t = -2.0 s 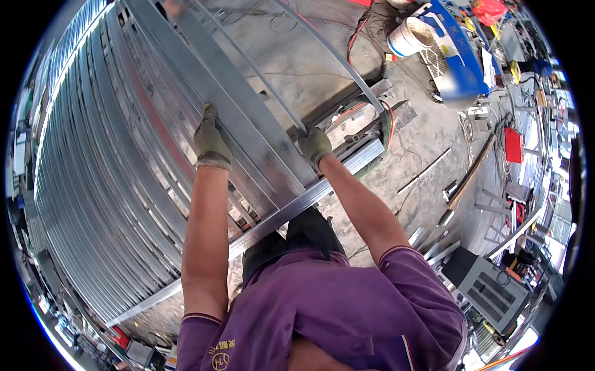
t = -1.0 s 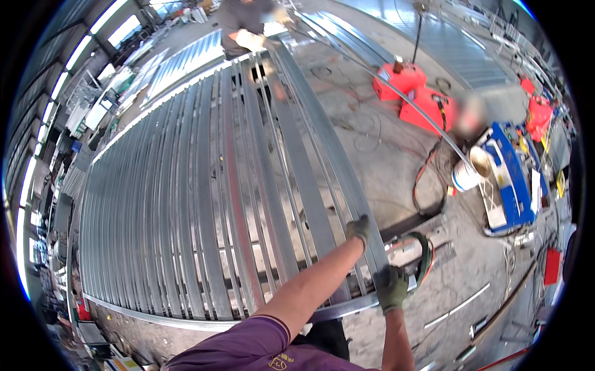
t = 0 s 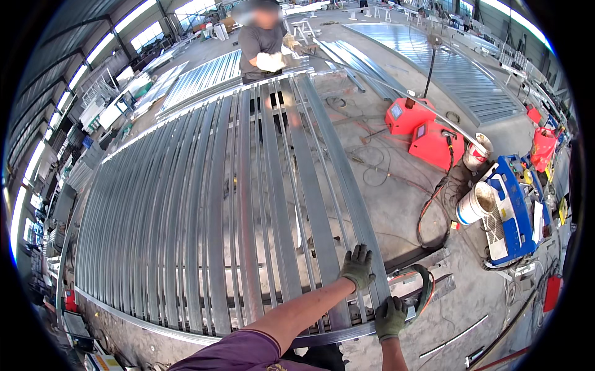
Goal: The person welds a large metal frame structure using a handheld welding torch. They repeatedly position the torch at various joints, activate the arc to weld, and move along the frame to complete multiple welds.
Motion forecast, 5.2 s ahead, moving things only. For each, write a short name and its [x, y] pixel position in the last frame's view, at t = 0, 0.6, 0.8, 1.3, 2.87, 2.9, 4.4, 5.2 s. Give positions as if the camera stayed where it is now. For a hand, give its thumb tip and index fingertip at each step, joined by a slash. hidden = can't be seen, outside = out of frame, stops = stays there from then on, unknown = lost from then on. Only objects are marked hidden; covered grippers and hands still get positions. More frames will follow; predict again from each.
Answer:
handheld welding torch with sleeved cable: [398, 274] hidden hidden hidden hidden hidden [372, 239] [361, 204]
wide galvanized metal slat: [342, 169] [296, 162] stops
left hand: [373, 275]/[368, 251] [337, 281]/[332, 270] [273, 315]/[270, 307] [222, 341]/[217, 336] outside outside outside [369, 195]/[387, 213]
right hand: [383, 308]/[391, 299] [388, 286]/[394, 281] [373, 293]/[380, 288] [374, 259]/[384, 259] [193, 323]/[194, 316] [191, 322]/[191, 314] [384, 226]/[390, 225] [400, 272]/[411, 251]

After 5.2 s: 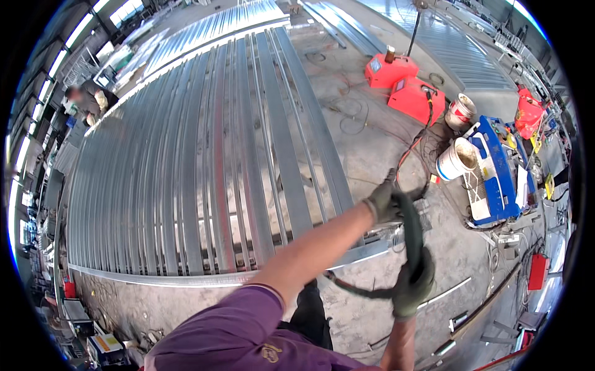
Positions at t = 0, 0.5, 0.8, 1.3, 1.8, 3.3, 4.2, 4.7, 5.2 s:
handheld welding torch with sleeved cable: [394, 187] [453, 189] [405, 255] [175, 269] [123, 258] [153, 254] [150, 256] [144, 254] [150, 254]
left hand: [394, 171]/[407, 195] [405, 273]/[413, 259] [338, 314]/[349, 288] [163, 324]/[159, 317] [158, 356]/[160, 355] [119, 266]/[126, 272] stops
right hand: [409, 267]/[426, 249] [445, 258]/[418, 236] [434, 223]/[408, 210] [125, 242]/[132, 231] [137, 280]/[138, 275] [149, 274]/[155, 269] [145, 269]/[154, 267] [142, 273]/[145, 269] [146, 275]/[151, 272]

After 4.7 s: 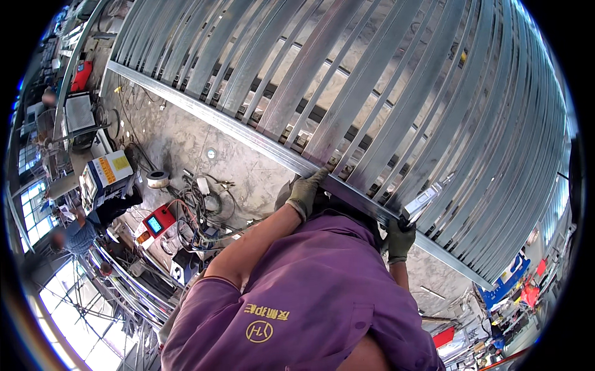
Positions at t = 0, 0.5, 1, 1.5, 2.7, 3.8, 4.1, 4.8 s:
left hand: [323, 169]/[328, 173] [317, 158]/[322, 160] [315, 160]/[319, 161] [338, 164]/[314, 128] [336, 148]/[315, 111] [342, 128]/[324, 103] [353, 91]/[343, 74] [361, 73]/[355, 65]

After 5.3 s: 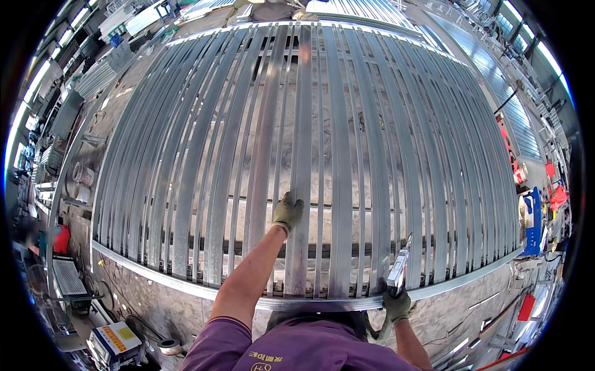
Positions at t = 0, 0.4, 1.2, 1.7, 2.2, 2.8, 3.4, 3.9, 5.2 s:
handheld welding torch with sleeved cable: [398, 269] [397, 268] [408, 271] [404, 273] [399, 269] [401, 271] [397, 268] [417, 265] [424, 209]
left hand: [300, 200]/[292, 194] [297, 200]/[292, 195] [305, 195]/[297, 192] [302, 202]/[286, 194] [312, 206]/[294, 195] [300, 222]/[290, 220] [302, 234]/[292, 234] [277, 265]/[276, 259] [296, 290]/[301, 297]
right hand: [386, 293]/[394, 289] [385, 293]/[394, 287] [391, 295]/[396, 294] [389, 296]/[396, 293] [386, 294]/[393, 290] [387, 294]/[393, 289] [385, 293]/[392, 288] [396, 301]/[398, 295] [421, 225]/[414, 222]

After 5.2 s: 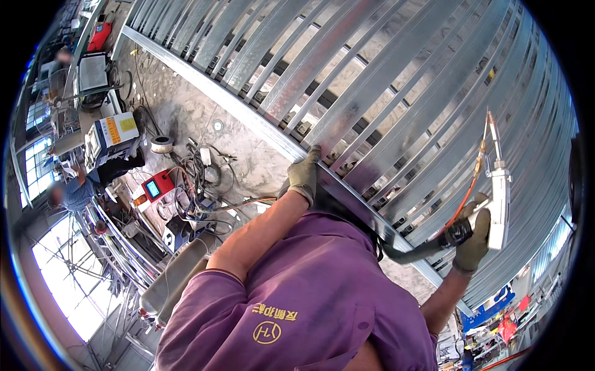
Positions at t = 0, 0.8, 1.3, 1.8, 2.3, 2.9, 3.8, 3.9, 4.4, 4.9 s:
handheld welding torch with sleeved cable: [498, 199] [366, 158] [358, 158] [355, 160] [355, 162] [355, 162] [357, 164] stops
left hand: [315, 147]/[314, 157] [327, 163]/[312, 166] [325, 164]/[308, 167] [326, 163]/[308, 167] [328, 162]/[307, 169] [328, 162]/[307, 169] [326, 162]/[306, 168] [329, 164]/[310, 166] [332, 176]/[327, 170] [332, 176]/[327, 166]
right hand: [483, 209]/[479, 196] [363, 185]/[360, 167] [358, 182]/[354, 168] [353, 183]/[351, 171] [354, 185]/[351, 171] [354, 185]/[351, 171] [355, 187]/[354, 175] stops

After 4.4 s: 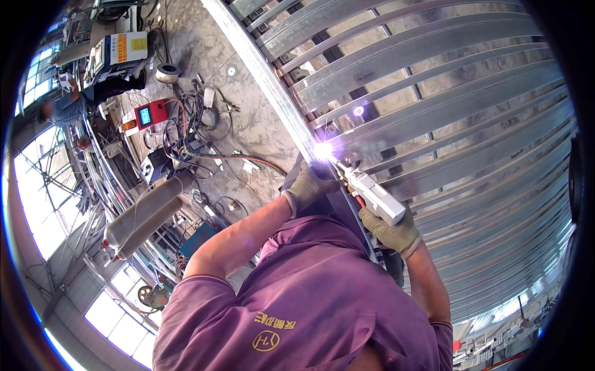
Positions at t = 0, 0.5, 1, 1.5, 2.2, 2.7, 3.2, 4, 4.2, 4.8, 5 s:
handheld welding torch with sleeved cable: [374, 195] [373, 194] [373, 195] [374, 197] [375, 200] [376, 200] [377, 202] [377, 203] [377, 203] [402, 222] [395, 231]
left hand: [339, 185]/[335, 177] [338, 186]/[337, 174] [335, 186]/[336, 179] [336, 182]/[338, 177] [334, 179]/[335, 173] [335, 174]/[335, 169] [329, 158]/[331, 155] [336, 156]/[340, 148] [331, 148]/[338, 145] [331, 176]/[332, 174] [324, 181]/[321, 180]
right hand: [362, 216]/[366, 198] [362, 217]/[366, 200] [363, 218]/[366, 203] [363, 219]/[367, 203] [365, 221]/[369, 204] [365, 221]/[369, 205] [366, 222]/[369, 205] [367, 223]/[371, 207] [367, 223]/[371, 208] [383, 238]/[386, 227] [374, 247]/[382, 233]

